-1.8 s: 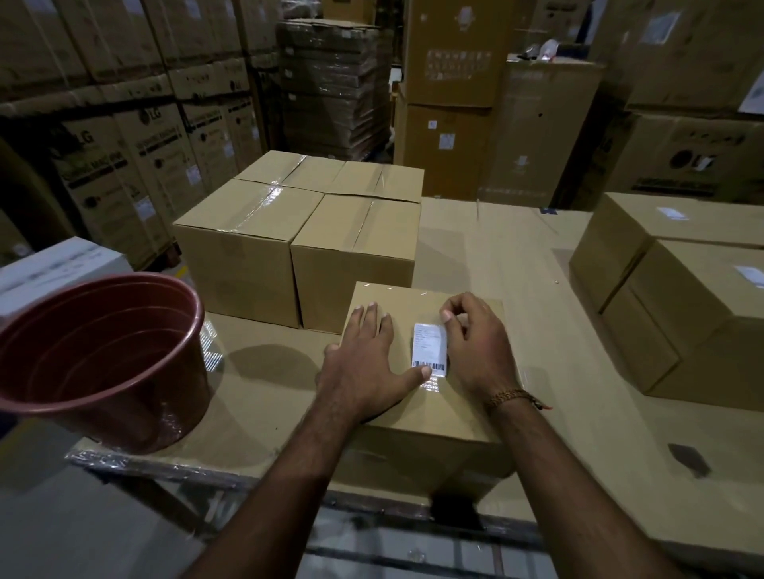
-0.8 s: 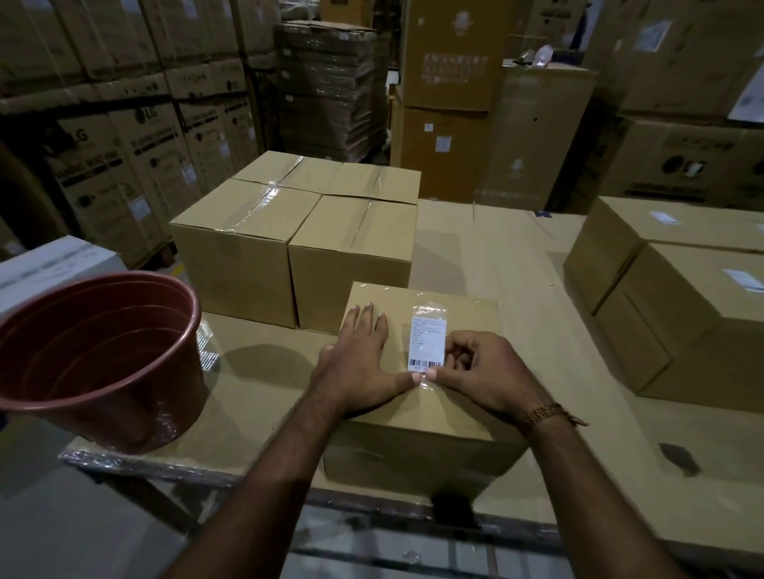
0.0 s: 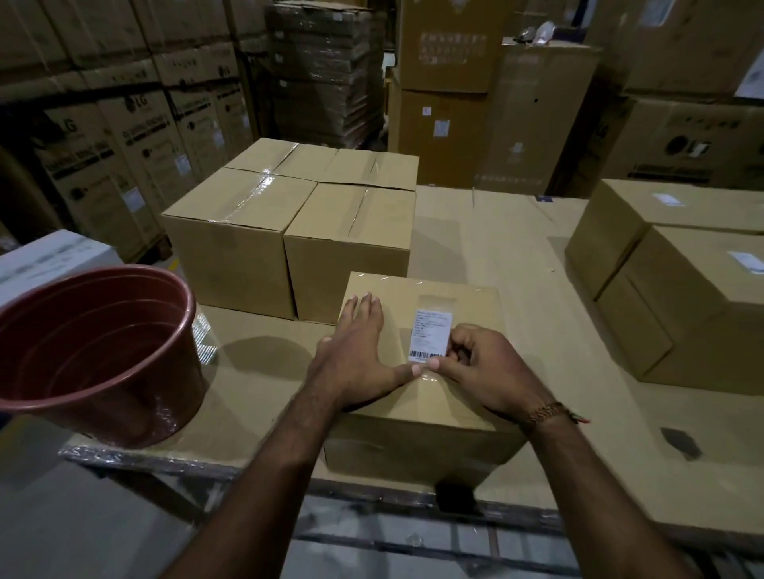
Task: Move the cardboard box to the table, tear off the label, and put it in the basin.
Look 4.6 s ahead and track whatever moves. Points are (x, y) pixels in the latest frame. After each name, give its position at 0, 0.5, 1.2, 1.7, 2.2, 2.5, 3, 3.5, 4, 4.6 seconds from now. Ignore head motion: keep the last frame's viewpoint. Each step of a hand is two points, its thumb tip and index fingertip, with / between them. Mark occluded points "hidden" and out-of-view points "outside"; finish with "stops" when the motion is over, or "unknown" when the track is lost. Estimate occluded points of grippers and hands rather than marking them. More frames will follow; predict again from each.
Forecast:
white barcode label: (430, 335) (428, 337) (430, 331) (434, 332) (426, 318) (362, 296) (111, 284) (48, 320) (38, 358) (38, 358)
left hand: (425, 364)/(373, 291) (422, 363)/(377, 293) (424, 360)/(391, 299) (413, 350)/(414, 343) (372, 304)/(370, 286) (306, 291)/(303, 269) (31, 275)/(19, 248) (17, 299)/(24, 279) (9, 297)/(18, 275) (42, 284)/(41, 257)
right hand: (430, 361)/(432, 353) (426, 367)/(429, 352) (428, 360)/(439, 357) (429, 357)/(435, 352) (430, 325)/(433, 340) (379, 306)/(381, 321) (148, 307)/(170, 300) (101, 332)/(108, 331) (97, 340)/(122, 325) (118, 298)/(127, 303)

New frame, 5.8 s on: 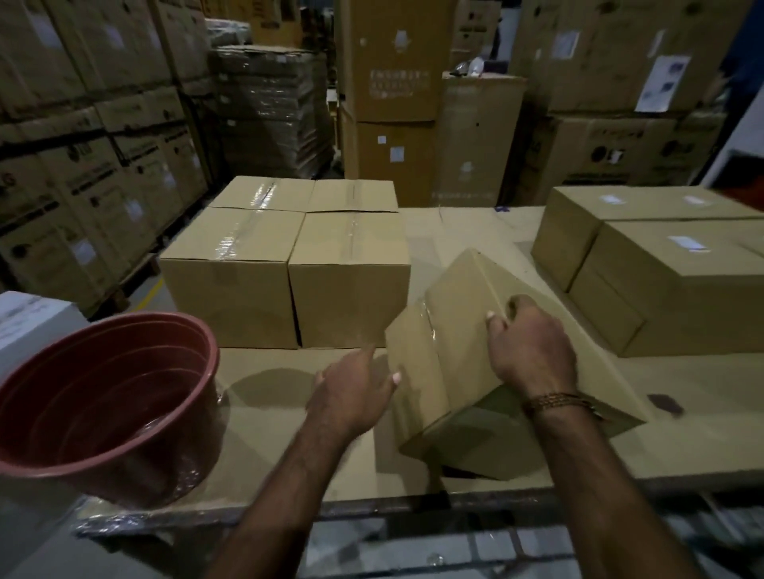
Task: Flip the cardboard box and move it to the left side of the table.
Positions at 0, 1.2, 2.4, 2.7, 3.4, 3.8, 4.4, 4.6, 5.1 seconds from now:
brown cardboard box: (495, 368) (512, 331) (468, 251) (451, 242) (441, 232) stops
left hand: (399, 368)/(375, 338) (490, 304)/(454, 276) (438, 211)/(424, 220) (394, 203)/(386, 209) (388, 205)/(388, 208) (388, 206)/(388, 208) (388, 205)/(388, 208) (392, 202)/(389, 206) (432, 197)/(424, 189)
right hand: (495, 309)/(507, 311) (580, 299)/(578, 289) (515, 225)/(515, 220) (496, 212)/(497, 208) (479, 202)/(480, 199) (475, 201)/(477, 199) (475, 201)/(477, 199) (473, 200)/(478, 196) (506, 196)/(511, 193)

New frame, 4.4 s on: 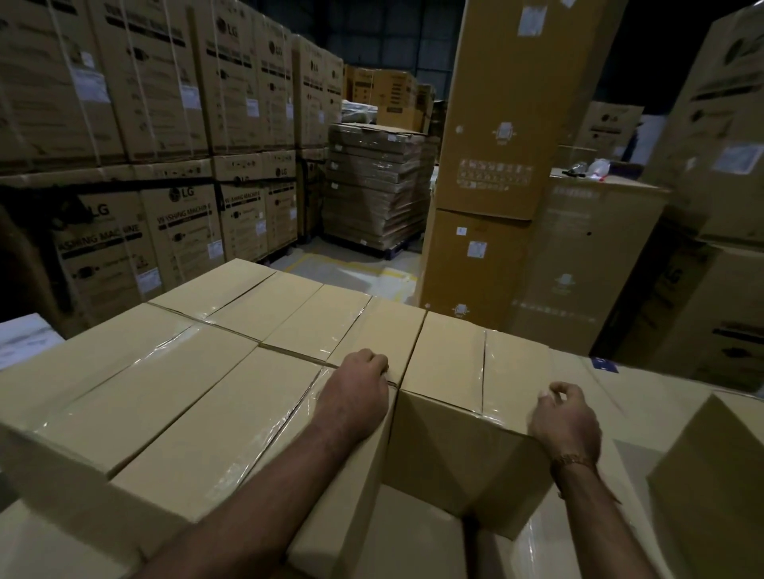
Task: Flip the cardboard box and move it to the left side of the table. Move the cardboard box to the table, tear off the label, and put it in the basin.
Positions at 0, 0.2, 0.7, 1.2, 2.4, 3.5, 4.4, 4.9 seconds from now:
left hand: (382, 372)/(384, 373) (387, 370)/(384, 371) (444, 404)/(437, 377) (763, 549)/(721, 476) outside outside outside outside
right hand: (548, 393)/(554, 387) (544, 394)/(556, 386) (612, 442)/(626, 431) outside outside unknown

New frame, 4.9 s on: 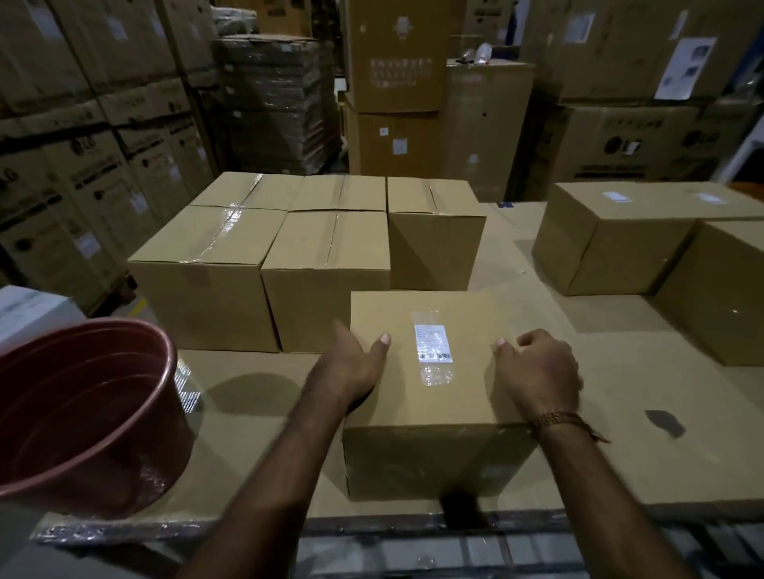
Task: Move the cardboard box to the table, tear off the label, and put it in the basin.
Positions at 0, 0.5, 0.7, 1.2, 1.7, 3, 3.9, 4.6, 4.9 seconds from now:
left hand: (386, 331)/(343, 322) (440, 351)/(389, 297) (440, 354)/(388, 297) (439, 357)/(385, 298) (440, 358)/(385, 297) (440, 356)/(384, 297) (442, 372)/(387, 303) (441, 381)/(392, 305) (441, 382)/(390, 306)
right hand: (503, 338)/(522, 343) (442, 313)/(438, 310) (442, 316)/(437, 312) (444, 309)/(443, 314) (446, 308)/(446, 314) (433, 304)/(441, 298) (438, 366)/(442, 351) (441, 360)/(448, 353) (441, 360)/(451, 353)

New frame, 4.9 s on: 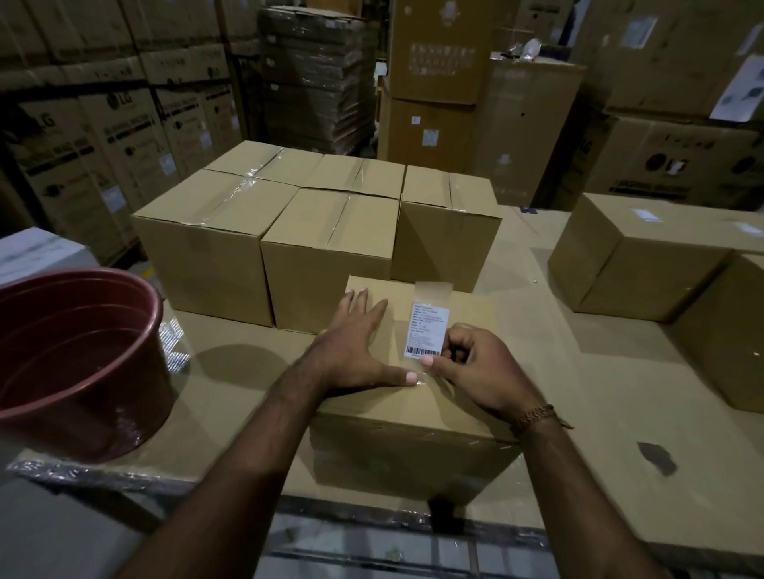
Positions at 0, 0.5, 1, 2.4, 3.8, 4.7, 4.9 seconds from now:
white barcode label: (426, 331) (428, 328) (424, 329) (421, 305) (42, 346) (38, 380) (38, 380)
left hand: (418, 379)/(381, 294) (419, 376)/(383, 293) (418, 372)/(387, 294) (390, 363)/(363, 290) outside outside outside
right hand: (423, 356)/(436, 351) (425, 353)/(424, 346) (427, 347)/(421, 339) (427, 322)/(427, 331) (63, 347)/(70, 335) (62, 345)/(87, 324) (54, 328)/(82, 313)

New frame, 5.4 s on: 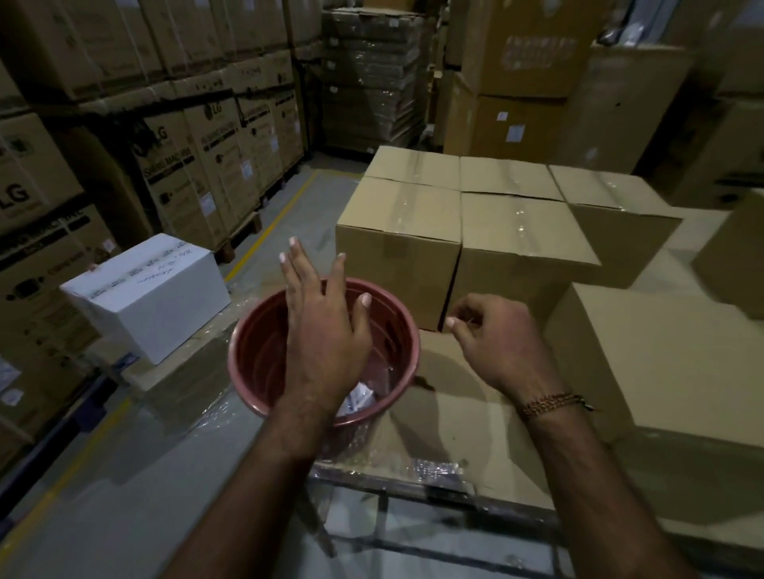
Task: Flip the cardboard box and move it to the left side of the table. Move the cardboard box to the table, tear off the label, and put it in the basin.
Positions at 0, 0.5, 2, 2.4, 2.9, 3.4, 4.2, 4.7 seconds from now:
brown cardboard box: (663, 394) (681, 396) (695, 333) (684, 309) (658, 289) (651, 281) (661, 276) (701, 274)
left hand: (363, 295)/(336, 252) (541, 332)/(540, 285) (737, 332)/(676, 278) (712, 306)/(656, 258) (644, 296)/(612, 258) (616, 289)/(601, 247) (611, 286)/(601, 248) (693, 276)/(694, 237)
right hand: (448, 317)/(452, 317) (629, 385)/(635, 360) outside outside (736, 269)/(726, 248) (718, 264)/(708, 244) (724, 261)/(718, 247) outside

